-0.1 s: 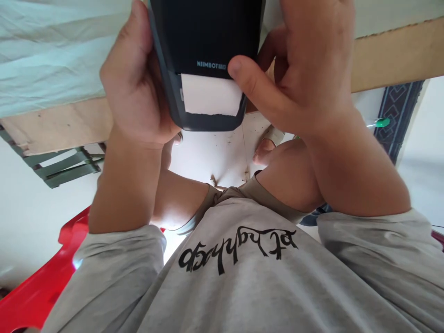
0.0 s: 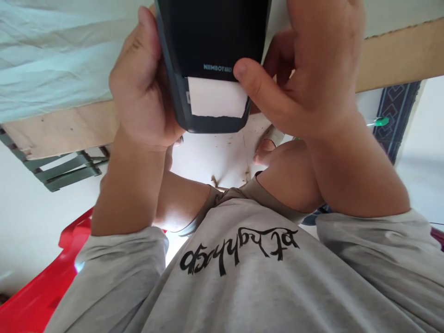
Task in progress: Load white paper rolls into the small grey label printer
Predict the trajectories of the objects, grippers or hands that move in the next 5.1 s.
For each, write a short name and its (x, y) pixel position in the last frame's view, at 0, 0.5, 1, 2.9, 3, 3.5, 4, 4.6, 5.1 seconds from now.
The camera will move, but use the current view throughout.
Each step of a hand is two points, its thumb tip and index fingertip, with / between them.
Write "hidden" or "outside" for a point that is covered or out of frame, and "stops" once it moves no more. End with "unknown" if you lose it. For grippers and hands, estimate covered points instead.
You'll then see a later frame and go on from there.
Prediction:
small grey label printer: (212, 57) (216, 57) (211, 46) (217, 40) (218, 41) (212, 45) (216, 44) stops
short white paper roll: (216, 97) (219, 104) (224, 38) outside outside outside outside outside outside

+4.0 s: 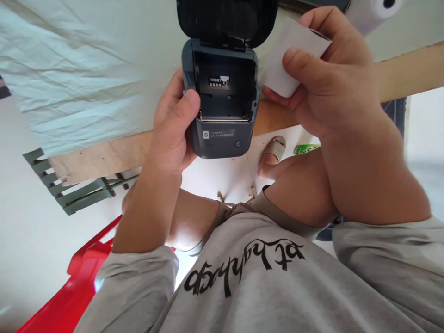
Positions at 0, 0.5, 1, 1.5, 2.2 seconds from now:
short white paper roll: (293, 56) (289, 41) (263, 58) (235, 77) (226, 110)
left hand: (194, 98)/(211, 66) (183, 92)/(208, 65) (189, 94)/(210, 63) (192, 95)/(209, 70) (218, 144)/(196, 54)
right hand: (287, 56)/(300, 34) (299, 51)/(297, 10) unknown

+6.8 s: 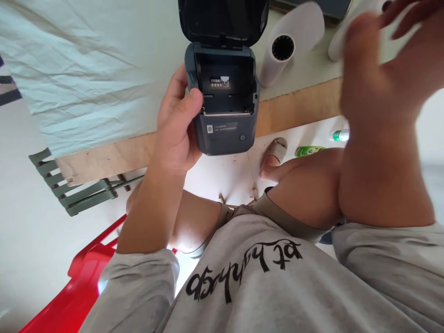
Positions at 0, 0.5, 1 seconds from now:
long white paper roll: (350, 26) (346, 33) (342, 41)

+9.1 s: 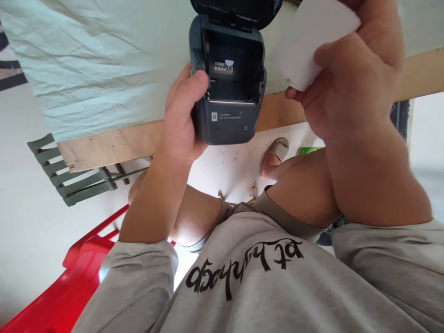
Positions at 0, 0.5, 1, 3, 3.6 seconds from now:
short white paper roll: (312, 42) (316, 43) (292, 48) (239, 118) (238, 127)
left hand: (202, 63)/(224, 67) (205, 65)/(224, 66) (204, 69)/(224, 55) (233, 107)/(213, 56) (229, 103)/(219, 54)
right hand: (316, 60)/outside (305, 48)/(330, 13) (303, 48)/(296, 36) outside (257, 94)/(244, 36)

